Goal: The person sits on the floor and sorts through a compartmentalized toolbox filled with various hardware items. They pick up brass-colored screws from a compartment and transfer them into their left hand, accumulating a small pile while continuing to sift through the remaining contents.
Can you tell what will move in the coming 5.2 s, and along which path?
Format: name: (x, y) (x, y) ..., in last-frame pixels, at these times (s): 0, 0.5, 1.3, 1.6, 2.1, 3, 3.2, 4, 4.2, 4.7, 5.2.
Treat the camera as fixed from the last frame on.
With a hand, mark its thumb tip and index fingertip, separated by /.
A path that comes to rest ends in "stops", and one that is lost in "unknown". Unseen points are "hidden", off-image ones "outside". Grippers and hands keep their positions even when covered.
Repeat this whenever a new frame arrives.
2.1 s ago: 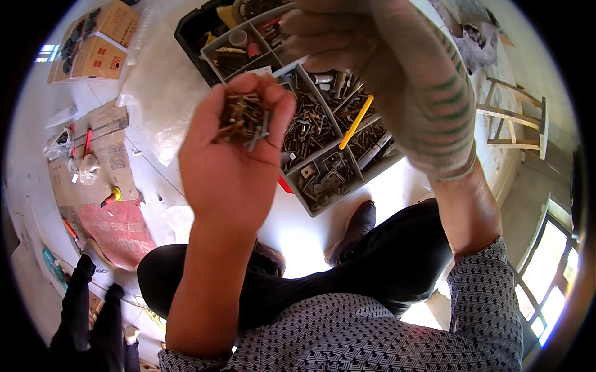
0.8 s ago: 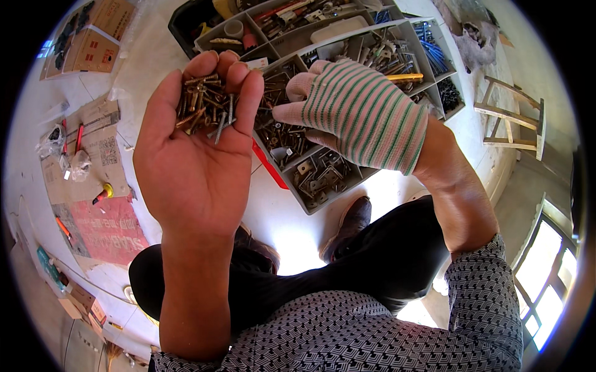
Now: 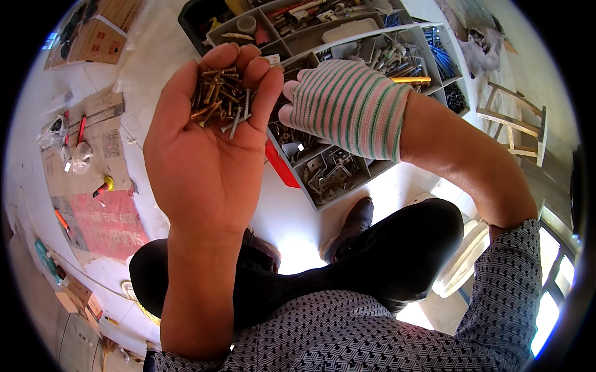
pile of brass screws: (220, 97) (214, 101) (222, 96) (209, 106) (224, 99) (226, 96) (227, 95) (251, 104) (266, 110) (266, 116) (263, 105)
pair of long silver screws: (235, 121) (231, 126) (237, 123) (227, 130) (241, 124) (246, 124) (248, 125) (267, 135) (281, 146) (285, 144) (277, 138)
short silver bolt: (247, 103) (243, 106) (251, 104) (239, 111) (254, 106) (256, 105) (258, 104) (277, 118) (280, 118) (286, 119) (292, 121)
pinch of brass screws: hidden hidden hidden hidden hidden (306, 106) (307, 94) (310, 75) (289, 99) hidden hidden
left hand: (184, 76)/(224, 53) (176, 80)/(219, 56) (183, 73)/(228, 49) (175, 81)/(218, 57) (187, 79)/(229, 58) (192, 77)/(234, 54) (194, 76)/(233, 54) (217, 81)/(259, 64) (236, 81)/(276, 66) (242, 76)/(276, 64) (225, 79)/(274, 52)
right hand: (303, 115)/(299, 110) (312, 124)/(292, 108) (319, 119)/(298, 103) (307, 113)/(292, 105) (308, 110)/(306, 109) (302, 125)/(305, 104) (305, 114)/(307, 96) (305, 104)/(301, 77) (288, 128)/(281, 91) (292, 113)/(267, 81) (321, 105)/(311, 86)

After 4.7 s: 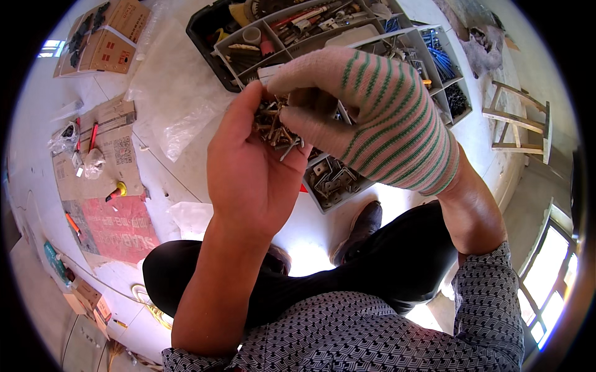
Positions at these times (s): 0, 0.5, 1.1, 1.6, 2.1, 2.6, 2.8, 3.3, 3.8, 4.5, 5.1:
pile of brass screws: (271, 124) (267, 113) (264, 109) (261, 109) (260, 108) (260, 109) (260, 110) (259, 110) (256, 109) stops
pair of long silver screws: (290, 149) (281, 143) (277, 146) (276, 141) (280, 137) (281, 138) (280, 137) (279, 137) (276, 136) stops
left hand: (248, 87)/(278, 75) (232, 90)/(276, 65) (231, 92)/(277, 54) (226, 91)/(273, 54) (221, 90)/(270, 52) (218, 91)/(267, 53) (218, 91)/(266, 57) (217, 91)/(262, 55) (216, 91)/(257, 58) (212, 90)/(256, 61) (211, 92)/(259, 47)
right hand: (294, 120)/(270, 92) (320, 112)/(308, 95) (306, 153)/(285, 137) (303, 153)/(291, 133) (308, 144)/(298, 126) (313, 126)/(302, 107) (315, 119)/(304, 102) (320, 113)/(306, 97) (322, 106)/(311, 91) (340, 23)/outside (303, 150)/(287, 128)

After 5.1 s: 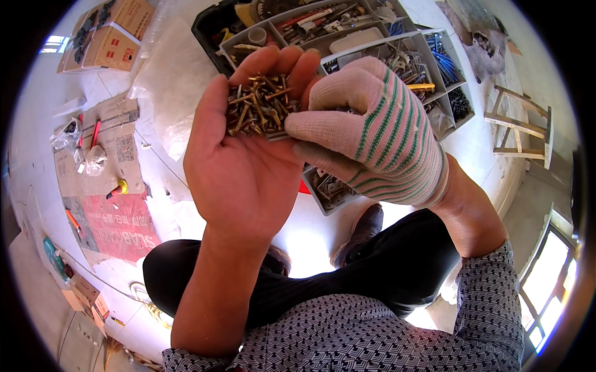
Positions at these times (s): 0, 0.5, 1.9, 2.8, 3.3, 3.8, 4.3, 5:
pile of brass screws: (259, 105) hidden (225, 100) (237, 100) (242, 101) (237, 99) (222, 98) (223, 97)
pair of long silver screws: (277, 136) hidden (325, 97) hidden hidden hidden hidden hidden
short silver bolt: hidden hidden (262, 103) (272, 107) (277, 109) (272, 106) (259, 103) (261, 103)
right hand: (307, 151)/(293, 128) (302, 140)/(288, 121) (344, 107)/(344, 95) (340, 89)/(342, 90) (340, 82)/(340, 86) (337, 96)/(337, 86) (328, 109)/(326, 98) (310, 158)/(312, 140)

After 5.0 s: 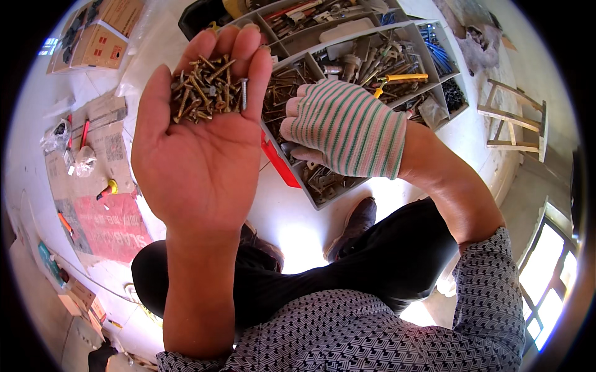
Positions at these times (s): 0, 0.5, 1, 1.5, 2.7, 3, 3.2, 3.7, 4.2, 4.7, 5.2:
pile of brass screws: (204, 89) (202, 96) (200, 93) (203, 91) (200, 91) (199, 90) (197, 92) (191, 100) (194, 100) (188, 103) (193, 98)
short silver bolt: (244, 94) (239, 100) (238, 98) (241, 96) (237, 95) (236, 95) (236, 97) (223, 105) (232, 106) (230, 108) (233, 103)
right hand: (298, 152)/(300, 133) (324, 133)/(328, 123) (306, 145)/(295, 127) (289, 138)/(273, 119) (287, 139)/(276, 115) (286, 132)/(280, 118) (285, 128)/(277, 118) (282, 128)/(281, 122) (289, 131)/(288, 126) (299, 123)/(288, 111) (305, 117)/(296, 97)

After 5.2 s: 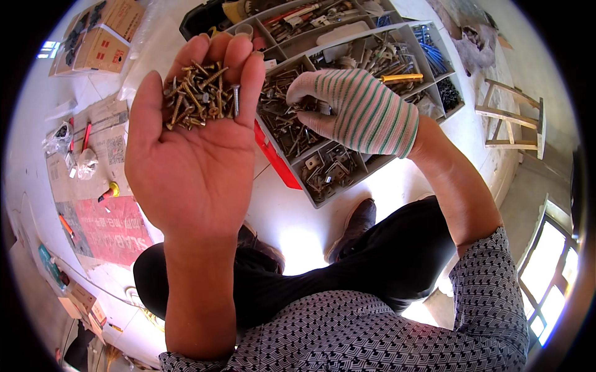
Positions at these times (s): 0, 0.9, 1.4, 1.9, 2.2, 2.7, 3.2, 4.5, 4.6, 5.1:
pile of brass screws: (197, 95) (253, 117) (242, 102) (210, 94) (212, 95) (215, 95) (216, 98) (247, 110) (253, 114) (264, 116)
short silver bolt: (236, 100) (260, 106) (272, 108) (239, 96) (243, 98) (247, 99) (247, 102) (274, 115) hidden hidden
pinch of brass screws: hidden hidden hidden hidden hidden hidden hidden (286, 86) (268, 102) hidden
left hand: (151, 85)/(200, 42) (229, 87)/(272, 69) (206, 83)/(241, 61) (174, 80)/(213, 49) (175, 79)/(218, 49) (176, 79)/(220, 50) (177, 80)/(223, 53) (212, 88)/(252, 71) (225, 88)/(264, 71) (234, 83)/(273, 69)
right hand: (305, 117)/(296, 98) (270, 132)/(249, 101) (298, 86)/(280, 66) (305, 125)/(302, 104) (297, 134)/(293, 111) (297, 127)/(293, 116) (289, 133)/(291, 118) (292, 103)/(290, 93) (279, 123)/(277, 101) (291, 104)/(277, 86)

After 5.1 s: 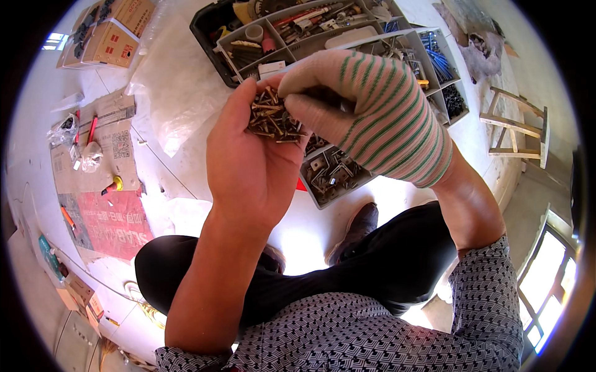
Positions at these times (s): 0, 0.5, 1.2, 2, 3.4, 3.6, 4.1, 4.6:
pile of brass screws: (272, 116) (273, 112) (265, 113) (259, 105) (264, 110) (262, 110) (263, 111) (248, 104)
left hand: (244, 83)/(282, 70) (240, 85)/(275, 71) (237, 86)/(277, 72) (224, 82)/(266, 64) (234, 88)/(275, 65) (232, 88)/(274, 62) (234, 88)/(277, 60) (215, 81)/(254, 52)
right hand: (299, 105)/(286, 88) (308, 97)/(290, 81) (296, 121)/(293, 102) (346, 135)/(345, 124) (304, 122)/(297, 103) (302, 127)/(293, 107) (301, 129)/(290, 115) (321, 123)/(320, 106)

